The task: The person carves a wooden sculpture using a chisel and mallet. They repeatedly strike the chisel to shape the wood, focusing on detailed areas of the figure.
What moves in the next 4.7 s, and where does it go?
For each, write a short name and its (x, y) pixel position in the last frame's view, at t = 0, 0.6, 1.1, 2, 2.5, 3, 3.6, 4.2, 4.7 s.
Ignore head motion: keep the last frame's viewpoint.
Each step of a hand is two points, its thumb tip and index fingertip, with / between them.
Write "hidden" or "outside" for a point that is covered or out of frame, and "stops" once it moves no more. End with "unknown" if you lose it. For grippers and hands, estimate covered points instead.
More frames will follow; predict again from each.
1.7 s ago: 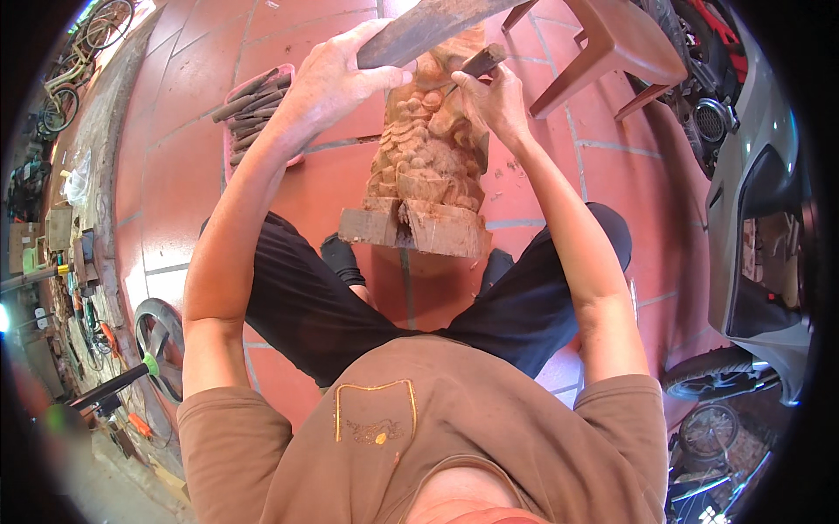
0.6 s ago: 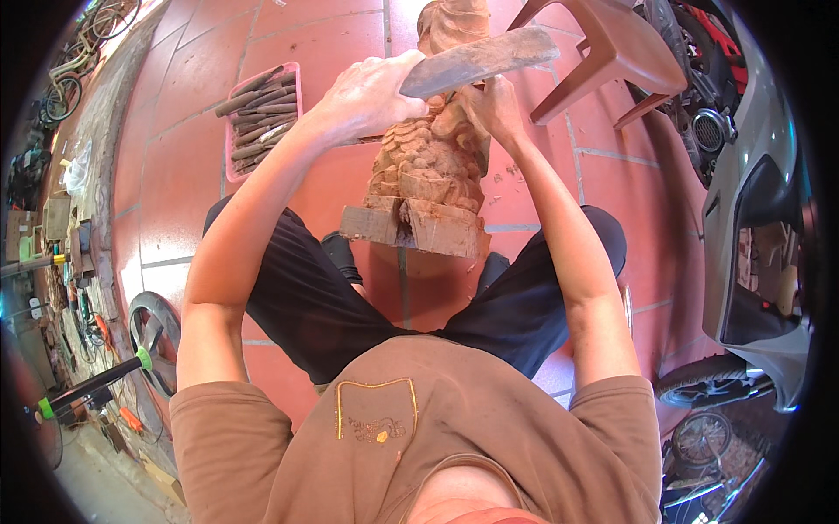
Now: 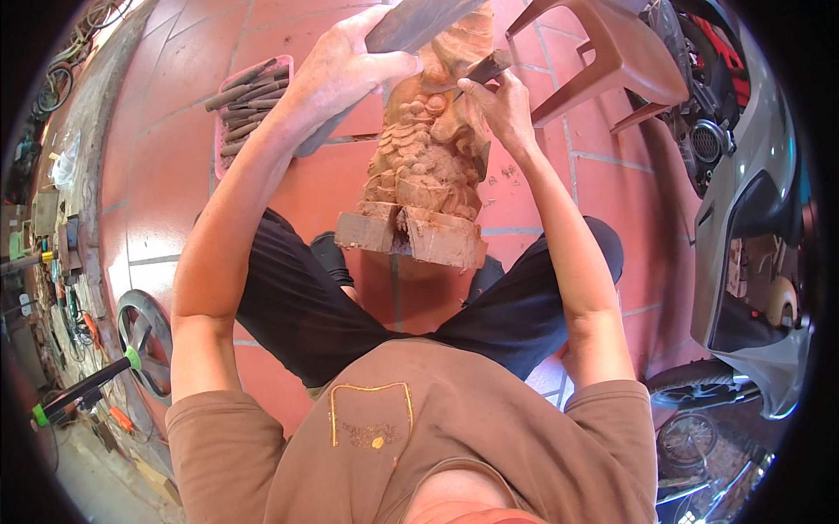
long flat wooden mallet: (389, 37) (388, 35) (417, 30) (409, 41) (383, 29) (394, 36) (407, 48) (387, 38) (424, 45)
chisel with dark wooden handle: (480, 73) (477, 63) (471, 63) (462, 59) (481, 59) (459, 53) (464, 59) (473, 70) (470, 68)
left hand: (425, 60)/(415, 22) (433, 52)/(426, 16) (444, 58)/(433, 14) (420, 73)/(411, 32) (418, 48)/(408, 14) (417, 61)/(406, 27) (419, 77)/(405, 48) (426, 63)/(408, 27) (433, 75)/(421, 31)
right hand: (461, 82)/(472, 75) (462, 71)/(472, 61) (455, 73)/(469, 65) (441, 66)/(456, 63) (462, 64)/(474, 62) (444, 61)/(460, 58) (447, 63)/(462, 63) (451, 75)/(475, 71) (449, 74)/(471, 70)

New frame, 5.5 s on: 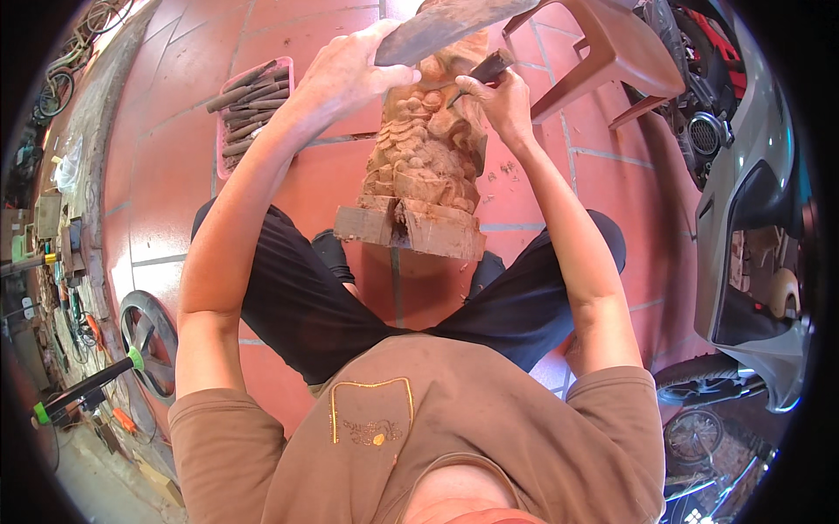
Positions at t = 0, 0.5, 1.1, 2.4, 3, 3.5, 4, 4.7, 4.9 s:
long flat wooden mallet: (406, 46) (427, 61) (436, 65) (422, 47) (438, 66) (397, 50) (395, 41) (389, 39) (380, 42)
chisel with dark wooden handle: (480, 75) (467, 73) (472, 77) (463, 78) (464, 82) (470, 102) (497, 86) (489, 83) (470, 95)
left hand: (415, 75)/(400, 30) (426, 85)/(417, 37) (427, 97)/(421, 50) (428, 78)/(416, 30) (434, 96)/(426, 48) (400, 81)/(393, 35) (412, 73)/(396, 29) (409, 68)/(395, 25) (402, 67)/(390, 25)
right hand: (457, 80)/(476, 78) (445, 81)/(465, 74) (447, 83)/(458, 77) (443, 90)/(456, 83) (440, 89)/(452, 83) (453, 102)/(458, 101) (477, 79)/(476, 83) (471, 79)/(467, 77) (452, 94)/(453, 93)

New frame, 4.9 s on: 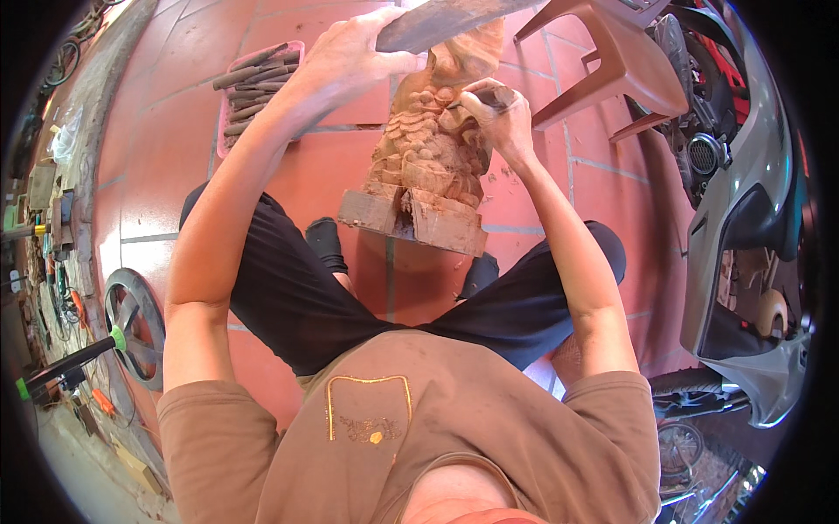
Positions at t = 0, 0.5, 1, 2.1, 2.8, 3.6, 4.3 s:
long flat wooden mallet: (408, 34) (416, 27) (405, 27) (396, 37) (403, 31) (427, 54) (398, 36)
chisel with dark wooden handle: (484, 98) (503, 92) (501, 87) (486, 85) (459, 80) stops
left hand: (427, 60)/(418, 19) (435, 55)/(426, 16) (426, 50)/(413, 13) (442, 53)/(435, 7) (440, 56)/(427, 14) (425, 83)/(415, 45) (412, 57)/(400, 24)
right hand: (466, 96)/(466, 95) (483, 85)/(481, 85) (485, 79)/(483, 75) (464, 85)/(472, 88) (441, 91)/(460, 88) (440, 91)/(458, 88) (442, 88)/(453, 87)

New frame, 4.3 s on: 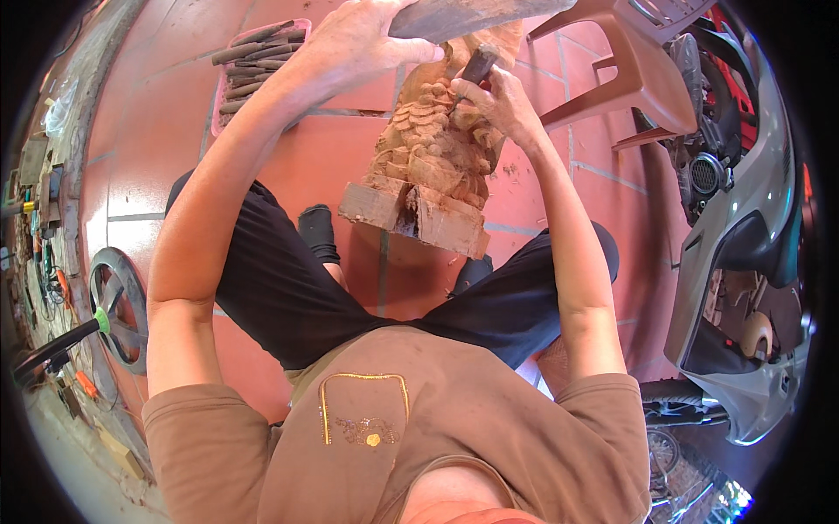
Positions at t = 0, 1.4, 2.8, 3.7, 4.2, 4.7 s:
long flat wooden mallet: (419, 25) (368, 26) (365, 39) (368, 33) (397, 22) (431, 33)
chisel with dark wooden handle: (473, 73) (476, 73) (475, 90) (478, 86) (493, 81) (474, 79)
left hand: (434, 50)/(421, 12) (433, 11)/outside (426, 7)/outside (423, 18)/(409, 6) (451, 36)/(446, 8) (460, 67)/(455, 21)
right hand: (454, 83)/(464, 82) (458, 82)/(470, 82) (454, 97)/(468, 96) (454, 93)/(467, 97) (469, 85)/(479, 89) (453, 85)/(463, 85)

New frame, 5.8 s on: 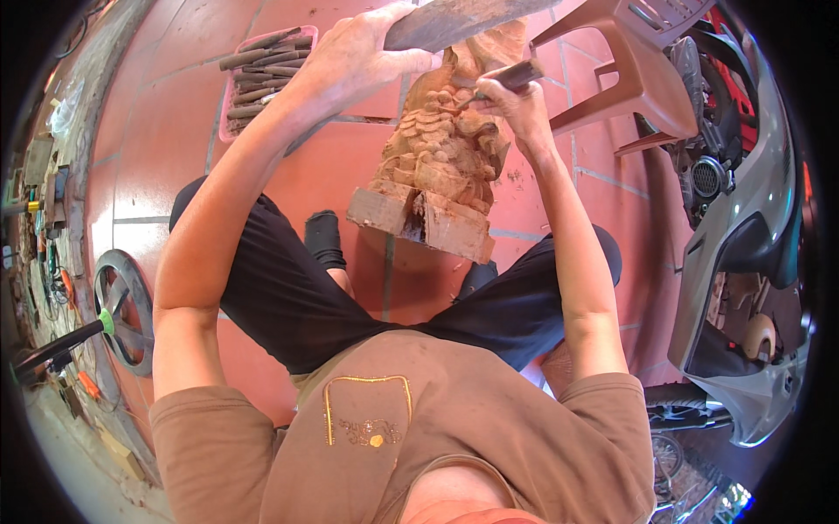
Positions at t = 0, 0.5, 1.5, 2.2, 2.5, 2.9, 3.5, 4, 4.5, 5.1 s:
long flat wooden mallet: (413, 33) (425, 45) (409, 32) (401, 27) (390, 25) (397, 33) (401, 65) (446, 73) (409, 72) (412, 67)
chisel with dark wooden handle: (503, 81) (476, 81) (475, 72) (466, 65) (486, 69) (484, 71) (469, 74) (466, 82) (483, 75) (457, 76)
left hand: (436, 61)/(424, 20) (436, 74)/(428, 32) (438, 59)/(430, 20) (434, 49)/(428, 12) (428, 47)/(422, 8) (429, 60)/(419, 23) (447, 87)/(418, 38) (471, 108)/(448, 50) (435, 98)/(413, 52) (439, 95)/(414, 39)
right hand: (477, 81)/(476, 82) (459, 91)/(463, 93) (455, 75)/(463, 77) (444, 68)/(451, 69) (464, 72)/(472, 74) (458, 83)/(482, 76) (450, 91)/(470, 74) (449, 94)/(465, 80) (463, 84)/(473, 78) (439, 90)/(459, 78)

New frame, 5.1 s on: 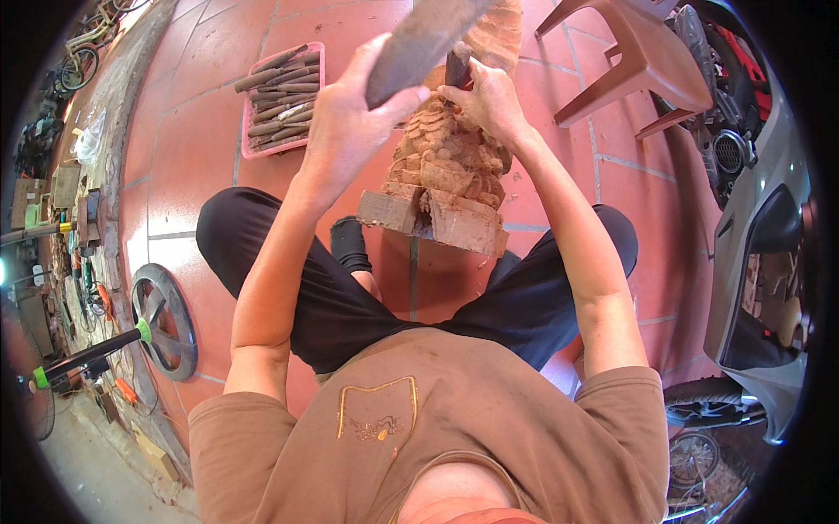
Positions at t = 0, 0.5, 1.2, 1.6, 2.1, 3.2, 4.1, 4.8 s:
long flat wooden mallet: (397, 71) (418, 78) (392, 84) (392, 81) (385, 81) (386, 84) (379, 79) (388, 84)
chisel with dark wooden handle: (456, 73) (460, 80) (485, 80) (483, 85) (500, 79) (475, 79) (499, 72) (499, 80)
left hand: (426, 94)/(397, 43) (424, 105)/(401, 61) (417, 105)/(395, 64) (415, 106)/(395, 62) (413, 104)/(393, 61) (415, 106)/(391, 61) (407, 103)/(386, 60) (412, 110)/(394, 63)
right hand: (440, 89)/(459, 75) (441, 92)/(460, 76) (465, 89)/(483, 85) (457, 87)/(475, 89) (479, 79)/(487, 83) (457, 88)/(468, 79) (477, 80)/(485, 76) (475, 87)/(482, 84)

